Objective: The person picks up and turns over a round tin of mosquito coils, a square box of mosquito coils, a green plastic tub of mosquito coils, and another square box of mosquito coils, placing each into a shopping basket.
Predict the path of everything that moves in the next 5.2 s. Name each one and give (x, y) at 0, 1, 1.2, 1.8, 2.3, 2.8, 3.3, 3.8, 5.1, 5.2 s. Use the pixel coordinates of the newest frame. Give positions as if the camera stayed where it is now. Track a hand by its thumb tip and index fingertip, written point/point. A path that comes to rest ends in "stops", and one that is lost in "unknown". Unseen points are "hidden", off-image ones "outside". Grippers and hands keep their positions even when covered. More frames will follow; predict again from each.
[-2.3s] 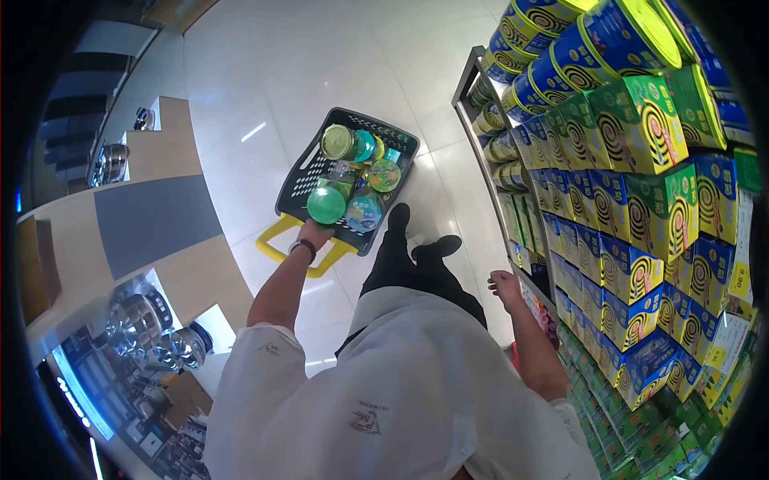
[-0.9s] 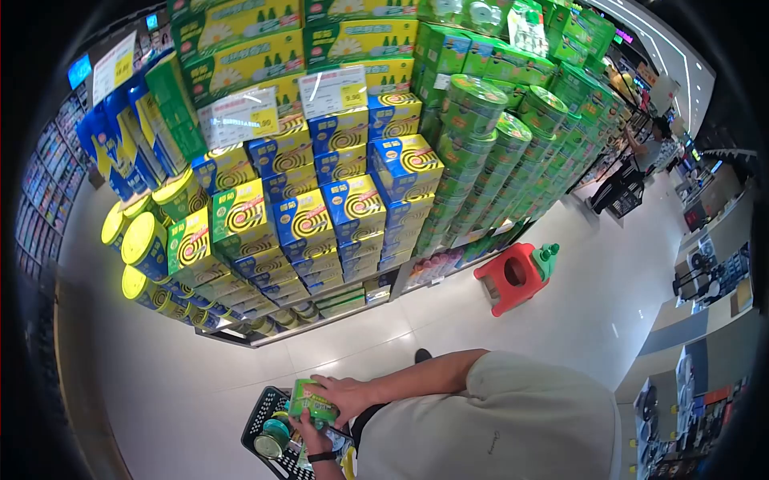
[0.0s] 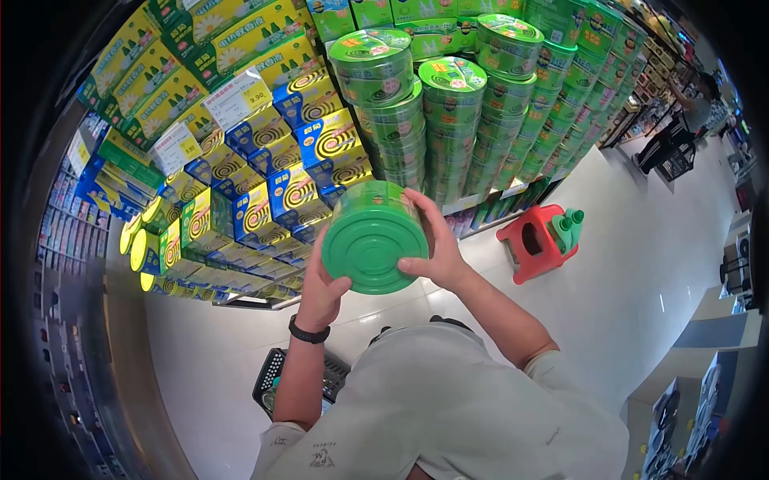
green plastic tub with plain green lid: (374, 238) (361, 256) (385, 246) (537, 202) (558, 176) (548, 150) (555, 128) (547, 128) (549, 139) (549, 141)
left hand: (350, 279)/(332, 228) (326, 267)/(332, 239) (351, 253)/(356, 235) (497, 186)/(507, 191) (549, 194)/(529, 178) (541, 174)/(513, 152) (553, 144)/(524, 133) (553, 153)/(514, 131) (558, 166)/(519, 141) (560, 167)/(521, 142)
right hand: (400, 264)/(409, 192) (381, 255)/(388, 225) (415, 248)/(411, 222) (557, 243)/(562, 174) (581, 206)/(570, 161) (578, 184)/(562, 132) (591, 142)/(555, 109) (584, 128)/(539, 115) (581, 136)/(539, 133) (580, 137)/(539, 136)

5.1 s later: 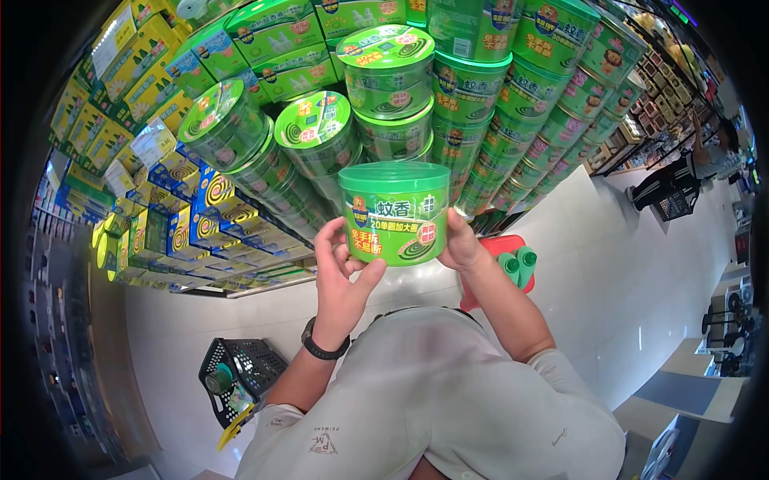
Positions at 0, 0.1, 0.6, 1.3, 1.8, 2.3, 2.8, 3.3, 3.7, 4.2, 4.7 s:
green plastic tub with plain green lid: (394, 214) (398, 215) (397, 236) (398, 252) (393, 258) (355, 263) (295, 267) (313, 246) (342, 241) (421, 242) (459, 230)
left hand: (381, 261)/(342, 219) (385, 262)/(346, 220) (380, 279)/(351, 243) (376, 294)/(353, 259) (368, 300)/(350, 259) (329, 308)/(322, 255) (254, 302)/(285, 249) (264, 267)/(292, 222) (309, 265)/(313, 215) (399, 253)/(388, 214) (435, 236)/(431, 214)
right hand: (452, 209)/(406, 194) (455, 209)/(407, 197) (448, 230)/(408, 217) (442, 251)/(410, 239) (442, 256)/(410, 245) (396, 262)/(374, 239) (329, 313)/(320, 224) (353, 282)/(345, 207) (384, 258)/(373, 201) (447, 251)/(438, 203) (490, 257)/(482, 202)

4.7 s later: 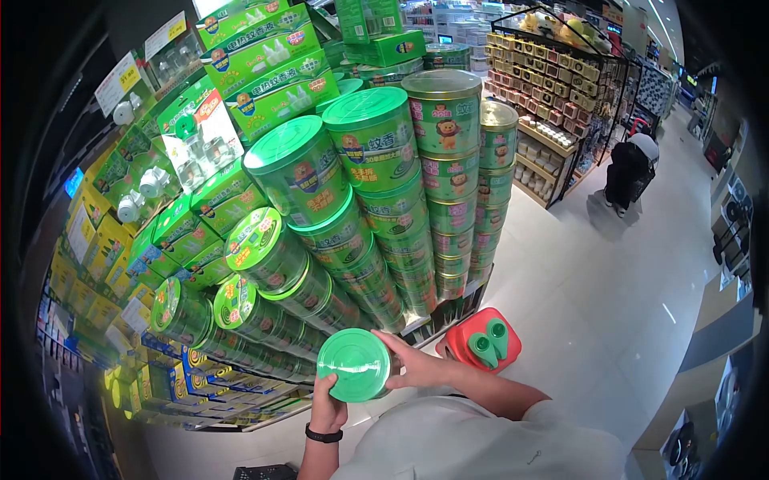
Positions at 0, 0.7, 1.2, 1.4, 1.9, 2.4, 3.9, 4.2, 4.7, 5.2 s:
green plastic tub with plain green lid: (357, 365) (396, 348) (412, 327) (413, 316) (436, 277) (424, 128) (268, 119) stops
left hand: (336, 376)/(337, 355) (376, 359)/(379, 344) (386, 375)/(378, 335) (381, 368)/(378, 344) (428, 377)/(427, 367) (424, 384)/(421, 373) (374, 401)/(374, 395) (373, 405)/(373, 399) (381, 407)/(381, 401) (398, 404)/(396, 399)
right hand: (383, 382)/(375, 333) (419, 385)/(428, 310) (442, 349)/(424, 298) (456, 336)/(431, 286) (479, 318)/(470, 243) (452, 199)/(498, 85) (261, 139)/(298, 81) (274, 127)/(307, 67) (317, 150)/(319, 112) (392, 329)/(388, 320)

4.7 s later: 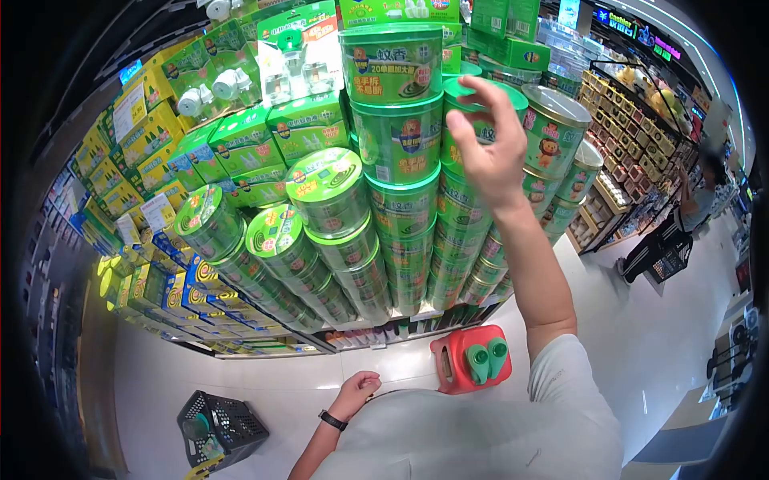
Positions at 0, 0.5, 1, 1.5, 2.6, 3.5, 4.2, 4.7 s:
left hand: (378, 384)/(379, 378) (394, 386)/(393, 381) (376, 400)/(372, 395) (324, 424)/(321, 420) (277, 439)/(275, 435) (283, 399)/(279, 393) (266, 394)/(265, 386) (270, 390)/(271, 381)
right hand: (452, 115)/(468, 82) (422, 312)/(421, 303) (400, 375)/(399, 372) (374, 409)/(378, 404) (315, 354)/(325, 337) (302, 212)/(310, 189) (310, 210)/(310, 180) (282, 204)/(307, 183)

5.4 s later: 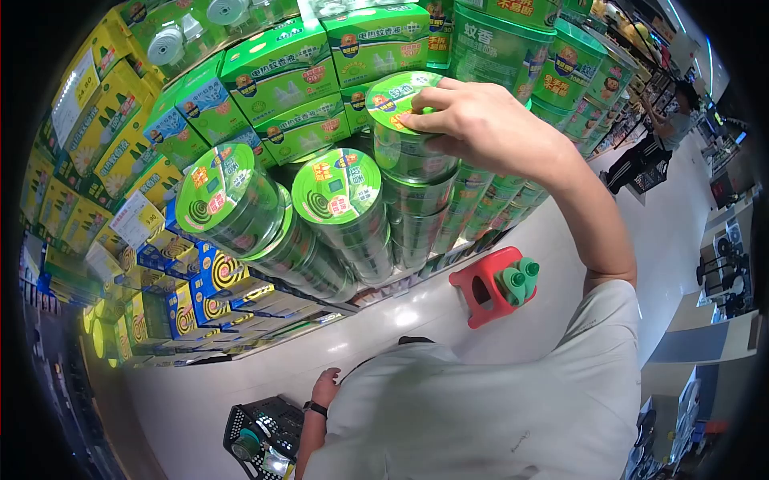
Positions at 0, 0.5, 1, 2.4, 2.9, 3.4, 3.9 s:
clear green tub with printed lime lid: (412, 124) (416, 123) (418, 122) (434, 110) hidden hidden hidden
black shopping basket with yellow handle: (264, 437) (264, 437) (264, 437) (249, 451) (249, 458) (264, 459) (299, 467)
left hand: (342, 383)/(339, 371) (344, 378)/(338, 368) (346, 384)/(337, 374) (279, 470)/(270, 470) outside (306, 475)/(305, 476) outside
right hand: (440, 143)/(418, 121) (414, 153)/(415, 100) (436, 146)/(404, 109) (386, 391)/(389, 389) (328, 373)/(333, 370) (353, 375)/(358, 374) (381, 353)/(387, 353)

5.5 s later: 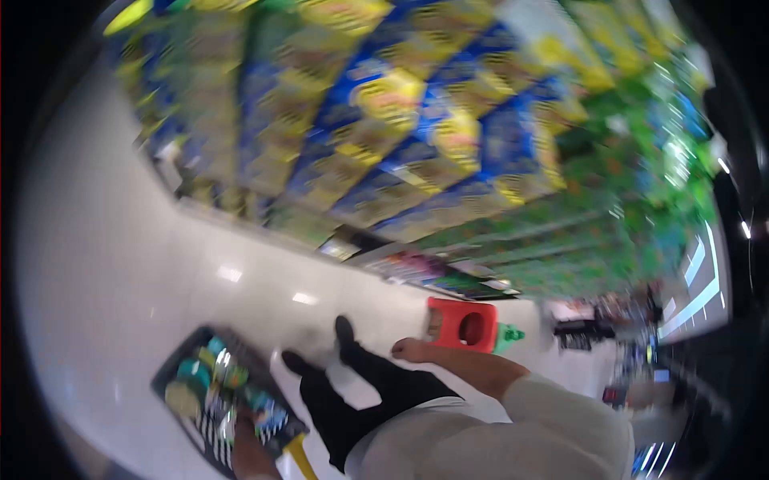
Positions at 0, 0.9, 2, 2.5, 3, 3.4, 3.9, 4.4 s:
round green tin with gold lid: hidden (175, 398) (230, 440) (238, 442) (238, 442) (238, 442) (238, 442) hidden
clear green tub with printed lime lid: (171, 338) (171, 338) (171, 338) (213, 372) (219, 363) (213, 364) (201, 407) (390, 455)
left hand: (246, 394)/(249, 391) (174, 380)/(182, 416) (253, 446)/(214, 448) (230, 376)/(217, 373) (227, 369)/(219, 372) (222, 371)/(218, 373) (222, 410)/(184, 402) (332, 473)/(307, 419)
right hand: (393, 359)/(394, 355) (366, 363)/(365, 357) (347, 377)/(345, 371) (344, 359)/(342, 355) (355, 356)/(354, 353) (356, 356)/(357, 354) (332, 376)/(323, 364) (445, 433)/(397, 355)

